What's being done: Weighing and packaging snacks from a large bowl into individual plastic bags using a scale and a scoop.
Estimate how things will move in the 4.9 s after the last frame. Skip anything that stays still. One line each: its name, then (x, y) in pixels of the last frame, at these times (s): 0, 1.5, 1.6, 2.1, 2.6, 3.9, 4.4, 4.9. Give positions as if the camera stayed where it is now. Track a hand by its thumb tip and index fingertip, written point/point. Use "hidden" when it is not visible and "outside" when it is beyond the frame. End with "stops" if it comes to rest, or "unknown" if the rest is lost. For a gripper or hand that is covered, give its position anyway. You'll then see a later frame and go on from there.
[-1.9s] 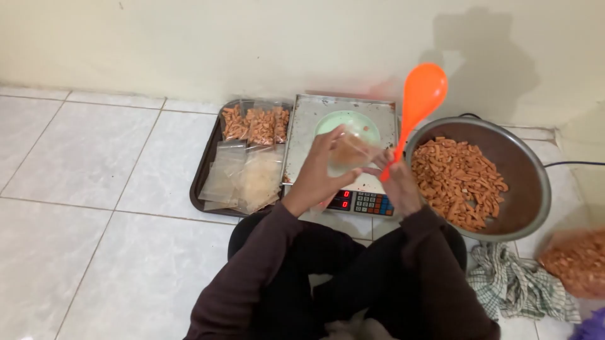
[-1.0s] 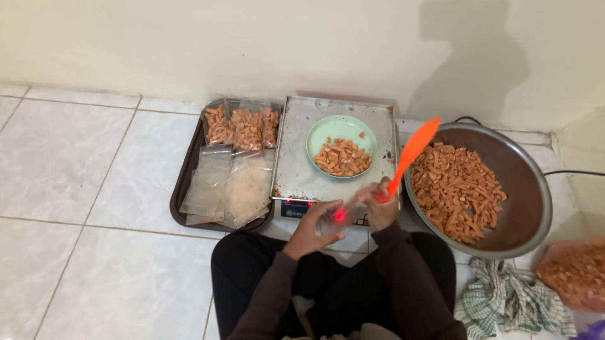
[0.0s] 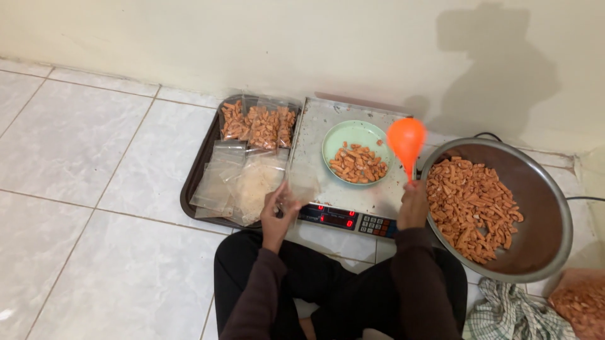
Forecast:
orange plastic scoop: (406, 146) (332, 183) (330, 185) (346, 165) (426, 170) (453, 176) (448, 171) (439, 166)
clear plastic bag: (297, 192) (297, 187) (298, 186) (296, 193) (384, 212) (395, 215) (380, 213) (379, 209)
light green plate: (357, 153) (342, 158) (339, 159) (335, 163) stops
left hand: (302, 205)/(284, 182) (298, 200)/(285, 181) (297, 199)/(284, 180) (308, 204)/(286, 182) (386, 238)/(369, 191) (398, 253)/(360, 196) (394, 246)/(361, 193) (383, 230)/(367, 190)
right hand: (411, 184)/(406, 187) (354, 208)/(350, 195) (354, 209)/(350, 197) (364, 204)/(360, 192) (406, 204)/(391, 193) (455, 212)/(430, 193) (432, 217)/(412, 190) (388, 233)/(395, 197)

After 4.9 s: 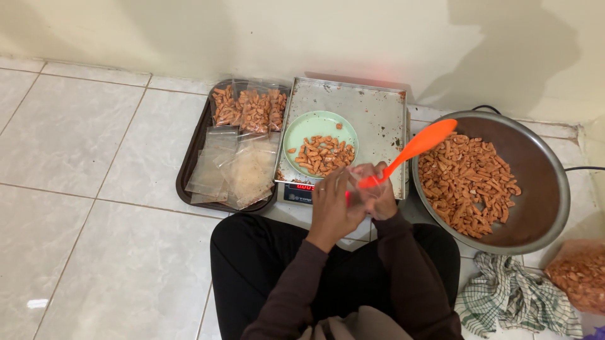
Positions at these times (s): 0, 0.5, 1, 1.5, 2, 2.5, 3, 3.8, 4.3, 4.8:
orange plastic scoop: (421, 144) (420, 144) (424, 146) (425, 145) (397, 140) (384, 143) (339, 132) (321, 145) stops
clear plastic bag: (361, 190) (360, 192) (358, 203) (361, 196) (343, 195) (331, 195) (258, 172) (269, 174) stops
left hand: (366, 211)/(349, 171) (371, 209)/(353, 176) (359, 195)/(359, 189) (364, 214)/(355, 184) (342, 212)/(335, 191) (333, 213)/(324, 196) (274, 188)/(250, 170) (282, 189)/(257, 168) stops
right hand: (370, 213)/(378, 177) (377, 213)/(382, 179) (365, 191)/(386, 178) (369, 190)/(390, 182) (349, 194)/(371, 182) (342, 200)/(362, 187) (359, 164)/(359, 158) (348, 158)/(348, 153) (342, 155)/(343, 150) (350, 155)/(349, 153)

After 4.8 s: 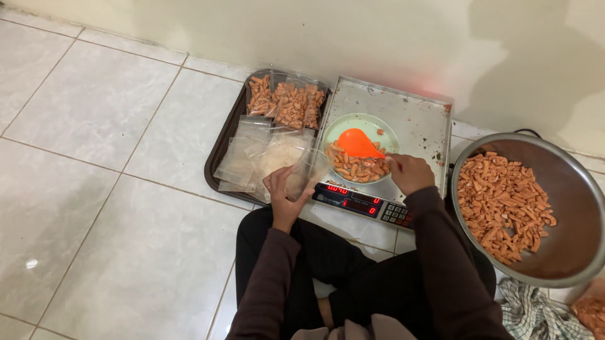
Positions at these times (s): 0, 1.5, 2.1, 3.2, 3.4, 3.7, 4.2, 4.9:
orange plastic scoop: (360, 145) (356, 140) (343, 141) (342, 148) (343, 149) (346, 143) (345, 163) (342, 155)
right hand: (391, 161)/(389, 158) (393, 168)/(381, 162) (372, 178)/(368, 157) (367, 172)/(365, 166) (374, 170)/(368, 165) (377, 169)/(371, 163) (360, 195)/(360, 186) (364, 183)/(363, 178)

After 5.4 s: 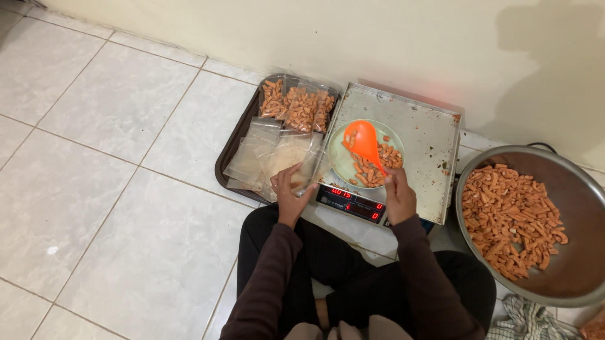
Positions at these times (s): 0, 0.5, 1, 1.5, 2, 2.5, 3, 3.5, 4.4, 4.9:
orange plastic scoop: (364, 144) (342, 153) (359, 150) (349, 156) (355, 154) (358, 155) (351, 165) (361, 144) (364, 140) (350, 161)
right hand: (388, 179)/(385, 172) (362, 187)/(361, 175) (371, 180)/(375, 172) (366, 186)/(367, 176) (382, 183)/(377, 176) (373, 184)/(375, 175) (378, 187)/(374, 183) (386, 179)/(381, 171) (372, 170)/(377, 158) (366, 188)/(365, 183)

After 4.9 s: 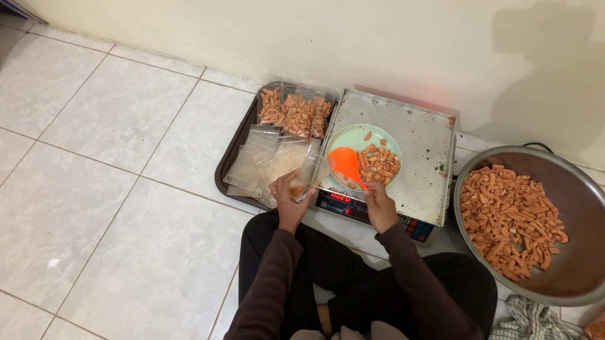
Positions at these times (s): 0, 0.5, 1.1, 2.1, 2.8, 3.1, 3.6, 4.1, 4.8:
orange plastic scoop: (348, 165) (356, 141) (359, 165) (367, 176) (351, 169) (360, 151) (346, 156) (368, 156) (368, 160)
right hand: (365, 192)/(364, 186) (382, 182)/(378, 169) (381, 191)/(383, 185) (394, 194)/(396, 190) (378, 187)/(377, 189) (391, 180)/(386, 182) (368, 191)/(371, 180) (385, 185)/(389, 176) (388, 188)/(391, 181)

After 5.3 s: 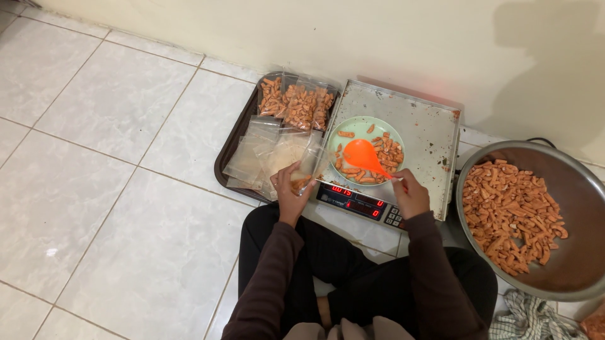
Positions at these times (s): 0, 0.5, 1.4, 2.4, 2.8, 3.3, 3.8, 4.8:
orange plastic scoop: (366, 158) (350, 145) (349, 154) (363, 137) (341, 150) (345, 165) (346, 170) (340, 170)
right hand: (395, 181)/(393, 180) (377, 181)/(374, 170) (366, 185)/(368, 175) (385, 175)/(382, 167) (362, 189)/(364, 174) (357, 201)/(363, 189) (351, 206)/(358, 196) (346, 203)/(347, 199)

